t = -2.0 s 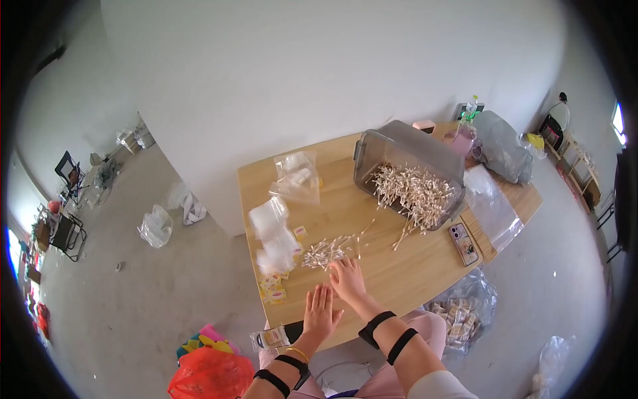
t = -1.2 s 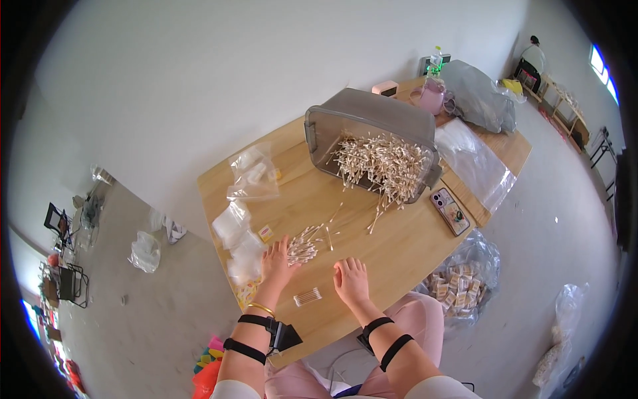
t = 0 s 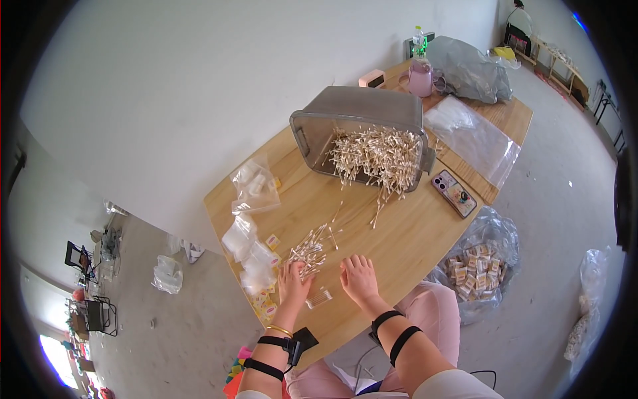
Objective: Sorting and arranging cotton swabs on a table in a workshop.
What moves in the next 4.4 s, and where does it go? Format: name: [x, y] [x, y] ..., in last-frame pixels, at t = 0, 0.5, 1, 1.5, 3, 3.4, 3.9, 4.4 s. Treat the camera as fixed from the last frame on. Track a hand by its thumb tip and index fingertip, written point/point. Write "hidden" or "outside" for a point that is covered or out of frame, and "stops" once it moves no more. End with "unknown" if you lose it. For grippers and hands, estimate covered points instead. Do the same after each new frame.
left hand: [311, 276]/[303, 265] [312, 287]/[310, 280] [306, 270]/[308, 257] [318, 269]/[309, 258] [306, 298]/[301, 285] [309, 290]/[303, 283] stops

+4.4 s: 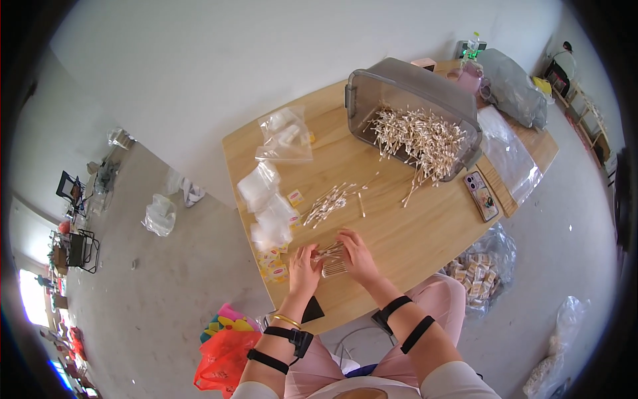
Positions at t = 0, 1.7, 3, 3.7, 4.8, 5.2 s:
left hand: [322, 262]/[318, 246] [351, 267]/[331, 241] [320, 248]/[320, 242] [328, 239]/[327, 240] [336, 243]/[326, 225] [344, 256]/[330, 231]
right hand: [344, 248]/[339, 238] [357, 253]/[355, 237] stops

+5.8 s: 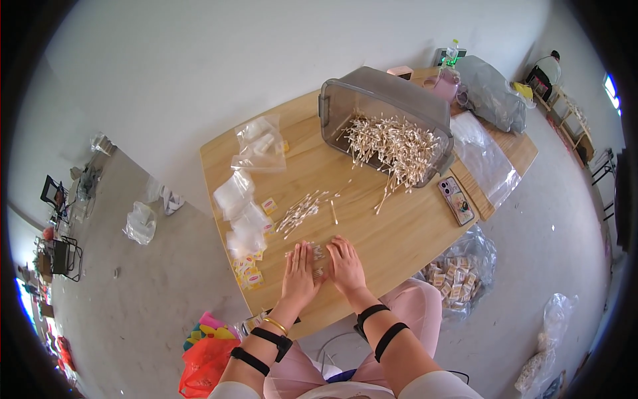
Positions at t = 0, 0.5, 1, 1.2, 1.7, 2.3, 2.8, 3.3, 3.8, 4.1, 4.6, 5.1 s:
left hand: [326, 273]/[306, 246] [327, 278]/[308, 250] [307, 271]/[283, 247] [299, 265]/[279, 245] [307, 269]/[283, 248] [323, 269]/[297, 243] [276, 321]/[263, 307] [265, 327]/[260, 318] [264, 338]/[259, 327] [303, 329]/[298, 315] [329, 311]/[328, 301] [320, 311]/[320, 301]
right hand: [332, 259]/[330, 245] [334, 260]/[330, 246] [335, 255]/[332, 244] [321, 250]/[317, 237] [344, 256]/[340, 242] [342, 266]/[339, 253] [357, 275]/[352, 261] [367, 287]/[371, 272] [372, 291]/[373, 286] [363, 295]/[367, 292] [327, 281]/[323, 270] [320, 270]/[313, 263]

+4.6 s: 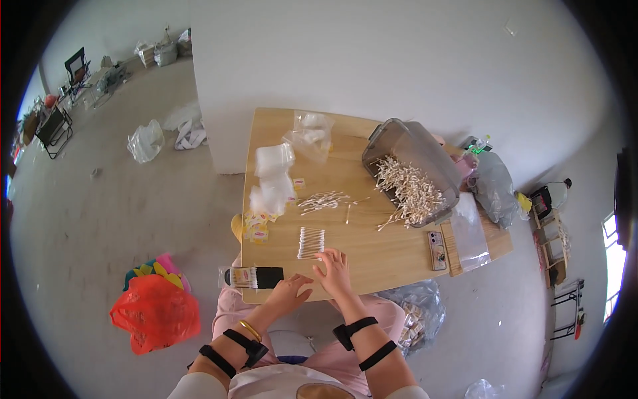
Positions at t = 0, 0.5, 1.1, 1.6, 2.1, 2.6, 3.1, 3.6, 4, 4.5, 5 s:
bunch of cotton swabs: [311, 243] [311, 244] [311, 246] [309, 260] [310, 262] [308, 264] [304, 264] [276, 277] [262, 277] [257, 278] hidden
left hand: [310, 291]/[311, 283] [302, 288]/[305, 280] [311, 272]/[305, 247] [307, 280]/[301, 256] [303, 280]/[297, 254] [304, 280]/[291, 252] [294, 269]/[276, 244] [230, 263]/[224, 274] [226, 260]/[237, 272] [221, 259]/[231, 270] [220, 256]/[227, 274]
right hand: [316, 266]/[318, 256] [313, 255]/[310, 247] [316, 253]/[313, 246] [318, 263]/[313, 251] [314, 272]/[322, 249] [308, 277]/[322, 251] [298, 278]/[316, 252] [270, 290]/[285, 263] [259, 294]/[274, 264] [249, 294]/[266, 265] [247, 294]/[262, 265]

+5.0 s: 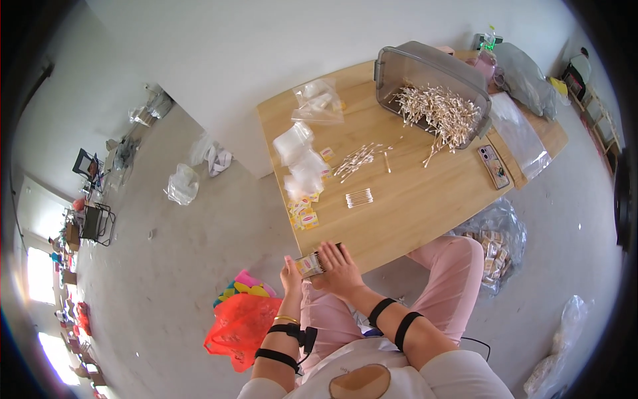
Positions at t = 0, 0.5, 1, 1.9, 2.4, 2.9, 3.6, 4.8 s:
small clear labeled swab bag: [308, 265] [310, 265] [309, 263] [290, 270] [267, 304] [271, 360] [290, 362] [315, 351]
left hand: [285, 254]/[299, 268] [292, 258]/[299, 267] [308, 261]/[310, 261] [293, 264]/[297, 264] [284, 302]/[281, 281] [302, 322]/[289, 305] [287, 315]/[285, 300] [307, 314]/[306, 301]
right hand: [321, 280]/[326, 246] [318, 282]/[322, 250] [329, 264]/[328, 248] [308, 273]/[305, 267] [281, 297]/[284, 290] [309, 332]/[297, 322] [313, 305]/[310, 297] [337, 283]/[335, 280]

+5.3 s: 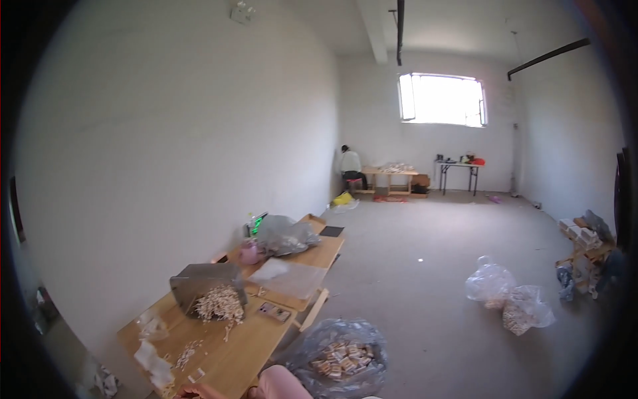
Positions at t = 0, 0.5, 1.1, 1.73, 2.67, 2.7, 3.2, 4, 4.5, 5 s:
left hand: outside outside/[191, 396] outside outside outside outside outside outside outside outside
right hand: outside [199, 395]/[200, 390] outside/[205, 398] outside outside outside outside outside outside outside

